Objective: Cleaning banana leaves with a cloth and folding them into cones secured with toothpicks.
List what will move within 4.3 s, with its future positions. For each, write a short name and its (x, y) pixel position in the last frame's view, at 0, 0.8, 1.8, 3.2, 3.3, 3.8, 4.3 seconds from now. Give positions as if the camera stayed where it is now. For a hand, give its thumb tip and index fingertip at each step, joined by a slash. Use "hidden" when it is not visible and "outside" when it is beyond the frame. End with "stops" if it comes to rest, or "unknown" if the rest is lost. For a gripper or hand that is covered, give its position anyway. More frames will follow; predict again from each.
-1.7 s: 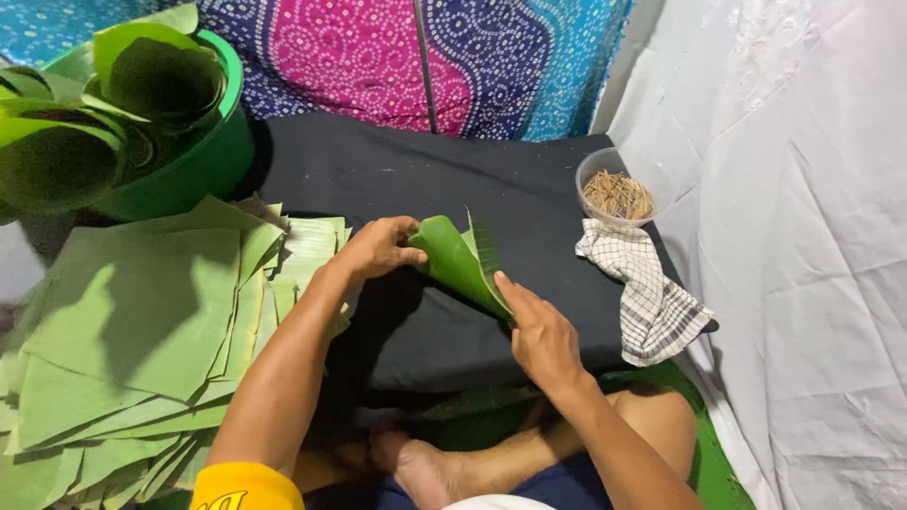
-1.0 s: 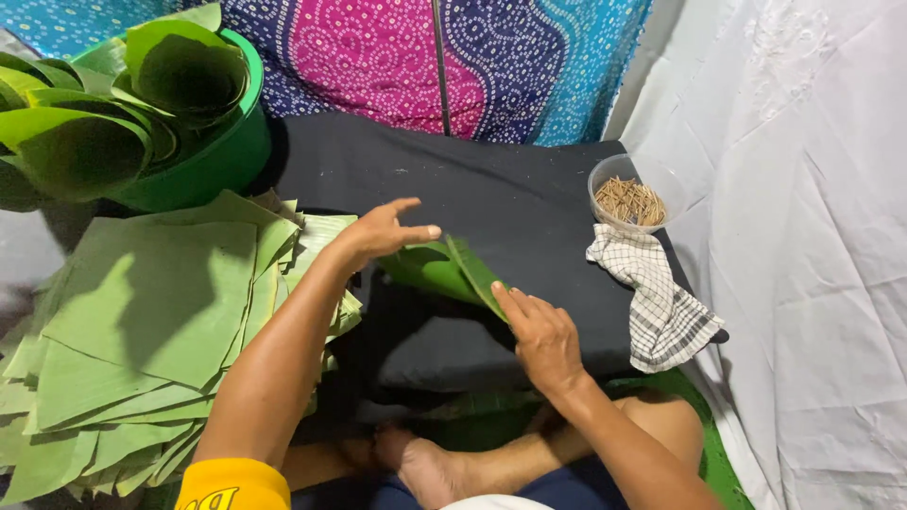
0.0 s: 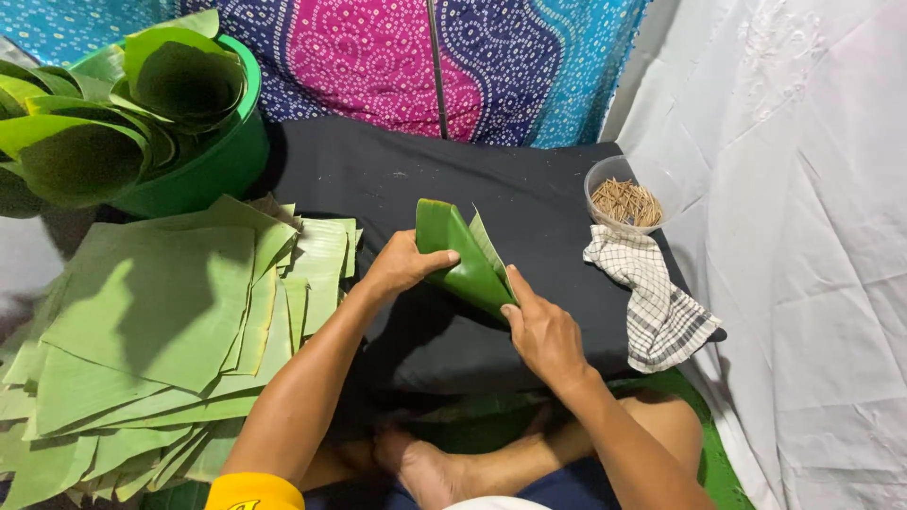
banana leaf sheet: (465, 262) (488, 281) (456, 325) (485, 321) (485, 319) (487, 314) (477, 330)
left hand: (454, 256)/(451, 250) (445, 228)/(424, 214) (424, 286)/(448, 264) (463, 292)/(465, 278) (463, 293)/(465, 278) (465, 289)/(469, 275) (459, 275)/(467, 262)
right hand: (506, 308)/(514, 265) (529, 291)/(531, 267) (564, 324)/(620, 249) (577, 275)/(563, 271) (572, 269)/(557, 263) (557, 264)/(544, 237) (531, 307)/(500, 278)

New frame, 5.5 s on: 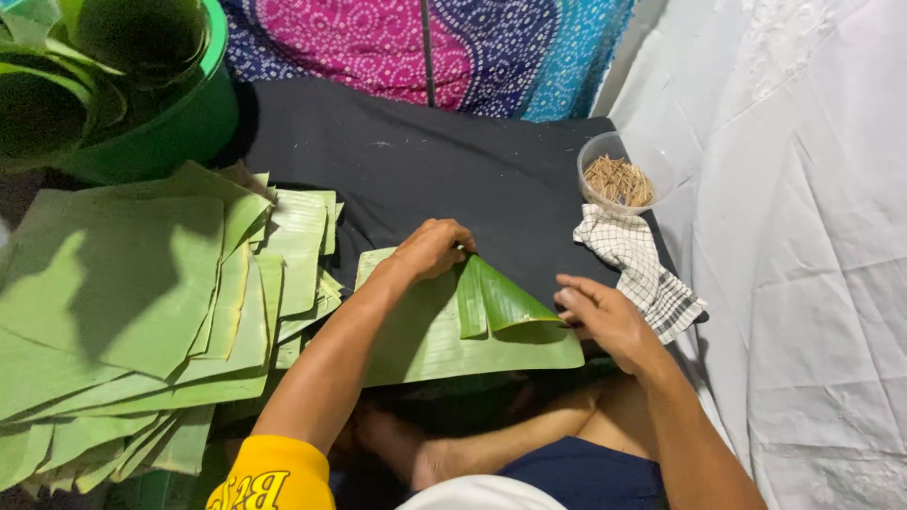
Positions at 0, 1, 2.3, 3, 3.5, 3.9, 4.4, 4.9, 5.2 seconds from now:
banana leaf sheet: (468, 319) (473, 320) (485, 320) (480, 320) (480, 324) (478, 323) (474, 330) (472, 316) (475, 294)
left hand: (463, 258)/(474, 247) (450, 258)/(461, 251) (450, 270)/(455, 260) (435, 275)/(442, 262) (435, 284)/(440, 276) (425, 276)/(440, 271) (425, 292)/(440, 273) (431, 314)/(436, 287) (442, 309)/(450, 277)
right hand: (567, 292)/(559, 279) (552, 344)/(546, 333) (531, 322)/(529, 312) (544, 335)/(546, 333) (538, 349)/(528, 330) (573, 369)/(556, 330) (536, 324)/(520, 314) (552, 319)/(521, 302) (574, 295)/(578, 257)

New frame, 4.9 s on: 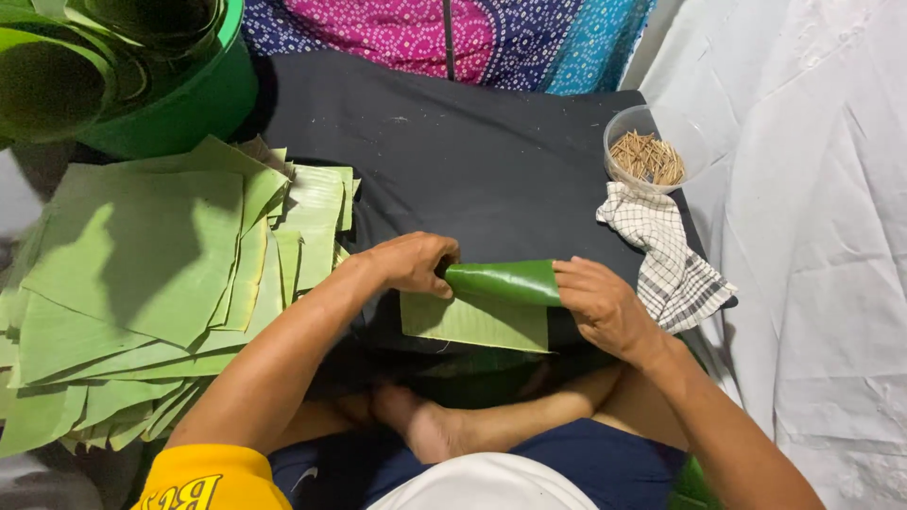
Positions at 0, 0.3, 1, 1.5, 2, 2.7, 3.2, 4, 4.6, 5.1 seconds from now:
banana leaf sheet: (489, 297) (493, 275) (499, 265) (492, 256) (484, 240) (485, 262) (468, 286) (459, 287) (452, 294) (466, 281)
left hand: (447, 295)/(453, 267) (458, 290)/(467, 257) (479, 310)/(458, 259) (472, 321)/(456, 283) (475, 320)/(446, 283) (457, 297)/(427, 232) (479, 314)/(479, 301) (461, 262)/(467, 274) (460, 258)/(464, 276) (459, 315)/(449, 301)
right hand: (572, 303)/(540, 284) (596, 278)/(602, 239) (510, 355)/(499, 337) (493, 302)/(494, 300) (485, 313)/(499, 272) (505, 328)/(504, 304) (513, 322)/(521, 281) (500, 318)/(501, 277) (472, 342)/(488, 285) (499, 321)/(513, 278)

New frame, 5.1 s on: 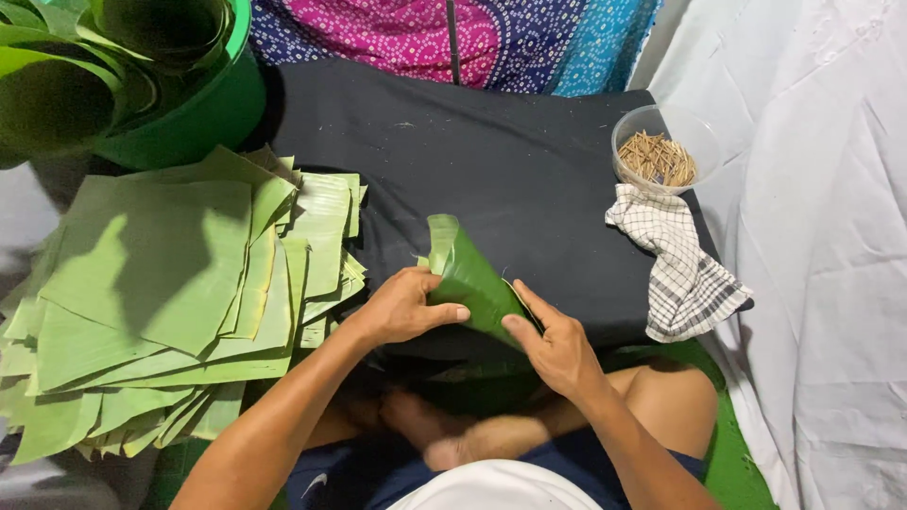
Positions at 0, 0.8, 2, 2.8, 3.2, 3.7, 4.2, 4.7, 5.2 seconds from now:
banana leaf sheet: (472, 283) (468, 293) (499, 270) (512, 294) (543, 239) (521, 272) (545, 253) (544, 256) (561, 209)
banana leaf sheet: (152, 262) (152, 262) (152, 262) (152, 262) (152, 262) (152, 262) (152, 262) (152, 262) (102, 250)
stack of cut banana leaves: (174, 307) (174, 307) (174, 307) (174, 307) (174, 307) (174, 307) (168, 300) (173, 292) (161, 285)
left hand: (465, 318)/(455, 303) (471, 309)/(475, 294) (431, 295)/(380, 258) (468, 344)/(451, 305) (368, 330)/(316, 276) (302, 348)/(277, 265) (267, 328)/(277, 262) (275, 309)/(285, 264) (162, 292)/(166, 231)
right hand: (505, 323)/(519, 280) (511, 317)/(512, 290) (602, 277)/(581, 249) (577, 332)/(574, 296) (643, 296)/(626, 282) (599, 296)/(594, 259) (602, 295)/(599, 262) (600, 302)/(598, 267) (602, 237)/(606, 195)

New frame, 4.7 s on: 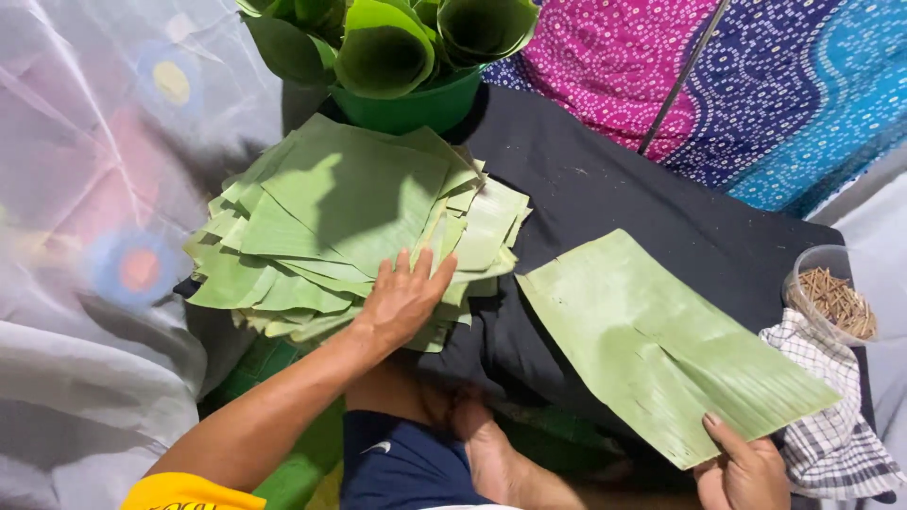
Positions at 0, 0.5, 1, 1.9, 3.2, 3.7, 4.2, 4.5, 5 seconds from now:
banana leaf sheet: (666, 350) (725, 313) (530, 251) (559, 240) (521, 224) hidden hidden hidden hidden
banana leaf sheet: (354, 195) (339, 181) (328, 162) (333, 161) (363, 178) (372, 204) (396, 199) (398, 200) (416, 214)
stack of cut banana leaves: (354, 234) (365, 225) (365, 202) (366, 208) (383, 224) (374, 244) stops
left hand: (421, 283)/(447, 251) (373, 231)/(404, 188) (371, 205)/(392, 157) (373, 199)/(392, 158) (421, 233)/(444, 193) (456, 325)/(439, 268) (333, 189)/(306, 169) (333, 198)/(303, 174) (341, 209)/(317, 184)
right hand: (713, 421)/(721, 386) (763, 358)/(779, 320) (514, 287)/(518, 276) (568, 282)/(560, 262) (495, 250)/(488, 237) (560, 234)/(568, 214) (456, 221)/(478, 206) (448, 227)/(462, 223) (489, 229)/(493, 224)

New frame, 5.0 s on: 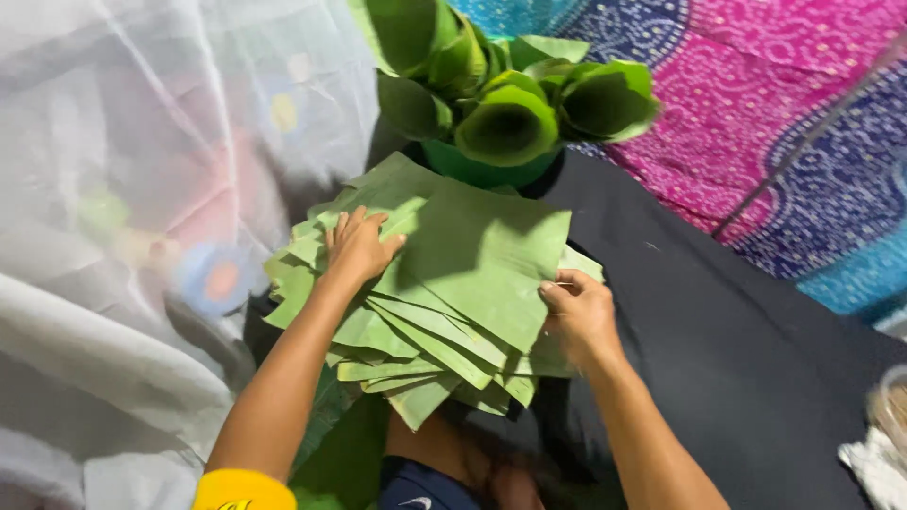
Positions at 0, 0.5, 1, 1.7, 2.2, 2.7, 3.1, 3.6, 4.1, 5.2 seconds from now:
banana leaf sheet: (482, 262) (664, 403) (714, 448) (721, 454) (720, 441) (691, 446) (724, 444) (735, 446) (680, 424) (678, 437)
white checkered cloth: (879, 468) (879, 468) (879, 468) outside (607, 400) (774, 462) (643, 424) outside (820, 453) (706, 405)
left hand: (403, 243)/(384, 216) (587, 439)/(608, 385) (667, 407)/(676, 323) (605, 419)/(618, 394) (568, 460)/(576, 414) (568, 490)/(615, 432) (567, 473)/(608, 428) (590, 446)/(636, 425) (611, 349)/(620, 354) (590, 354)/(605, 354)
right hand: (547, 285)/(549, 281) (740, 441)/(734, 432) (772, 468)/(761, 454) outside (580, 399)/(591, 366) (752, 431)/(762, 409) (616, 435)/(633, 402) outside (834, 464)/(850, 431) (695, 418)/(700, 390)

